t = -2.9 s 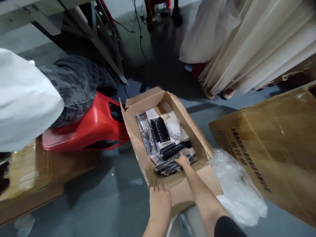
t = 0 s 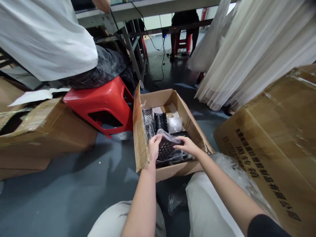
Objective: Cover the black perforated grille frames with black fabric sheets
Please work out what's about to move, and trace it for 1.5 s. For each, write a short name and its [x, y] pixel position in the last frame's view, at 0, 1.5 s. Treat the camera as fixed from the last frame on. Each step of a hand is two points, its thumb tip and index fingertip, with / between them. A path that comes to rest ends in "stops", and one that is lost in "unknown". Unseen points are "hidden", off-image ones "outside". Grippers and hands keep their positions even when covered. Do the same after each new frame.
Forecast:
black perforated grille frame: [168, 146] [172, 139]
left hand: [162, 135]/[163, 135] [159, 138]/[157, 141]
right hand: [174, 148]/[172, 142] [182, 136]/[181, 136]

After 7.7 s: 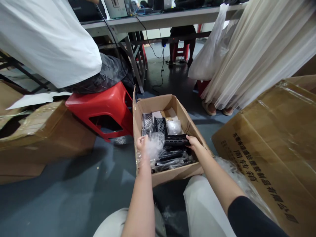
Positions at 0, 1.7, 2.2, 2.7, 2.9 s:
black perforated grille frame: hidden [169, 129] [169, 137] [174, 137] [175, 142]
bunch of clear plastic sleeves: [155, 145] hidden hidden hidden [166, 159]
right hand: [185, 136]/[184, 137] [179, 133]/[176, 133] [183, 135]/[181, 135] [184, 134]/[182, 136] [172, 140]/[174, 140]

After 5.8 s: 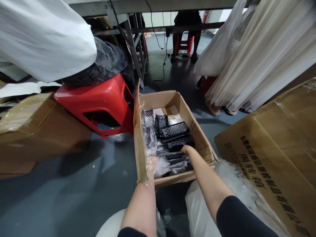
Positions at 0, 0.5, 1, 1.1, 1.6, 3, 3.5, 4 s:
black perforated grille frame: [172, 158] [178, 156] [186, 145] [183, 147] [171, 144] [178, 140] [178, 140] hidden
black perforated grille frame: hidden hidden hidden hidden hidden [178, 160] [180, 150] [185, 136]
bunch of clear plastic sleeves: hidden hidden [175, 162] [174, 162] [161, 151] hidden [160, 168] hidden
right hand: [176, 150]/[178, 151] [188, 151]/[191, 152] [192, 146]/[194, 148] [185, 142]/[186, 144] [180, 149]/[179, 148] [191, 141]/[191, 142] [196, 142]/[193, 141] [201, 134]/[196, 131]

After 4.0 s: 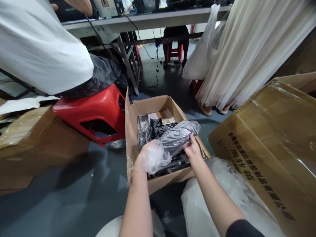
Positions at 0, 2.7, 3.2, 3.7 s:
black perforated grille frame: hidden [175, 143] [174, 152] [164, 139]
bunch of clear plastic sleeves: hidden [158, 165] [169, 170] hidden
right hand: [190, 134]/[186, 132] [189, 141]/[186, 144] [168, 143]/[170, 142] [175, 146]/[171, 143]

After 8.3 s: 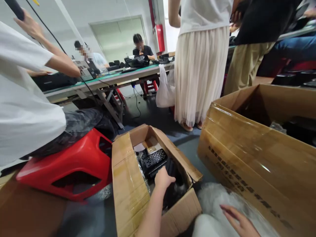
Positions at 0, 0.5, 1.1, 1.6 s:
stack of black grille frames: [171, 179] [123, 170] [131, 185] [136, 207]
black perforated grille frame: hidden [162, 169] [162, 169] [137, 186]
left hand: [174, 180]/[168, 171] [130, 172]/[121, 166] [130, 199]/[134, 190] [136, 217]/[137, 217]

